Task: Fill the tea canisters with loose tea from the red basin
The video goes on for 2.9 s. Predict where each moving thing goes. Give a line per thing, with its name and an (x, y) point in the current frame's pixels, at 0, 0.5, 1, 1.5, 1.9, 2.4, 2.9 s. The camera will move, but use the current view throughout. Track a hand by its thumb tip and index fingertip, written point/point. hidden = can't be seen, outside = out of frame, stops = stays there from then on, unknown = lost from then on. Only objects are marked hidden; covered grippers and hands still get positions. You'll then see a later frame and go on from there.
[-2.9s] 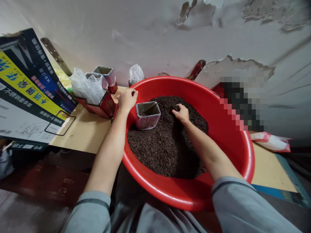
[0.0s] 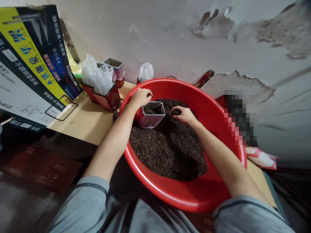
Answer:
dark loose tea leaves: (176, 113) (165, 94) (168, 140) stops
left hand: (148, 96)/(153, 96) (148, 97)/(153, 97) (149, 100)/(154, 99) (156, 102)/(157, 102) (152, 109)/(154, 109) (150, 114)/(149, 116) (151, 104)/(156, 105)
right hand: (173, 116)/(171, 112) (163, 92)/(162, 87) (157, 94)/(153, 92) (167, 130)/(172, 121) (170, 130)/(170, 122) stops

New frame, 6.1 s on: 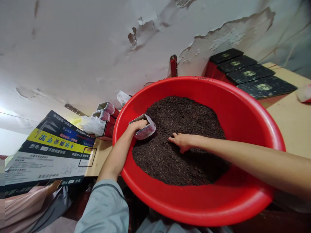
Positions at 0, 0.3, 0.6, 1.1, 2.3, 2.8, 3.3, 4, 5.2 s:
dark loose tea leaves: (177, 142) (177, 142) (174, 144) (138, 113) (179, 142) (179, 142) (179, 142) (179, 142) (185, 122)
left hand: (147, 129)/(148, 129) (147, 131)/(148, 132) (138, 133)/(142, 133) (135, 128)/(139, 127) (142, 129)/(143, 127) (145, 126)/(148, 126) unknown
right hand: (183, 153)/(168, 141) (183, 153)/(167, 142) (179, 147)/(170, 144) (138, 118)/(135, 114) (182, 132)/(187, 118) (181, 119)/(189, 112) (183, 124)/(191, 112) (188, 124)/(190, 114) (187, 126)/(180, 123)

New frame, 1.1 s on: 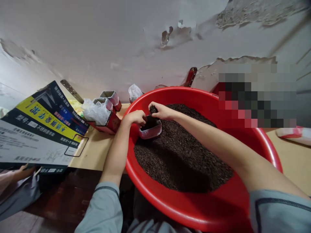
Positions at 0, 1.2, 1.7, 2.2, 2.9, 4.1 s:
dark loose tea leaves: (154, 110) (180, 148) (180, 148) (180, 148) (180, 148) (190, 130)
left hand: (143, 125)/(147, 125) (149, 127)/(149, 126) (152, 125)/(154, 126) unknown
right hand: (152, 116)/(150, 110) (185, 139)/(191, 127) (187, 127)/(194, 122) (187, 132)/(196, 122) (191, 133)/(193, 124) (193, 134)/(185, 130)

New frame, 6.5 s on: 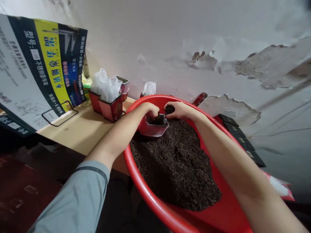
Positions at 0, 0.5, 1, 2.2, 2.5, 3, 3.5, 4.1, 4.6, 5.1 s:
dark loose tea leaves: (170, 110) (172, 162) (189, 147) (176, 120) (155, 117) (172, 162) (172, 162) (174, 159) (175, 125) (172, 161)
right hand: (166, 118)/(165, 112) (170, 121)/(168, 116) (186, 150)/(187, 142) (173, 126)/(169, 119) (158, 120)/(151, 115) (177, 150)/(178, 145) (175, 169)/(172, 156) (177, 165)/(169, 156) (171, 129)/(166, 125) (159, 114)/(156, 112)

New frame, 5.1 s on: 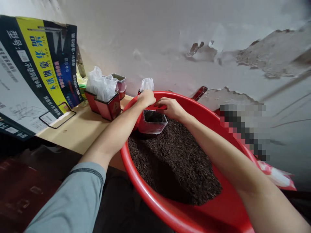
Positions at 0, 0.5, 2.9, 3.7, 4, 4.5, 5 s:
dark loose tea leaves: (173, 159) (173, 159) hidden (165, 112) (171, 156) stops
left hand: (152, 101)/(152, 100) (157, 123)/(157, 122) (156, 124)/(156, 124) (157, 107)/(154, 111) (157, 105)/(155, 108) (160, 118)/(159, 119) (166, 114)/(163, 115)
right hand: (157, 111)/(153, 109) (170, 153)/(174, 143) unknown

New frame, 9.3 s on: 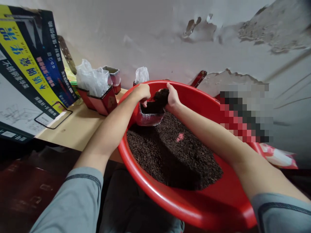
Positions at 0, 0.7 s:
dark loose tea leaves: (160, 98) (172, 146)
left hand: (147, 100)/(147, 102) (157, 107)/(161, 107)
right hand: (165, 82)/(155, 88) (187, 122)/(189, 125)

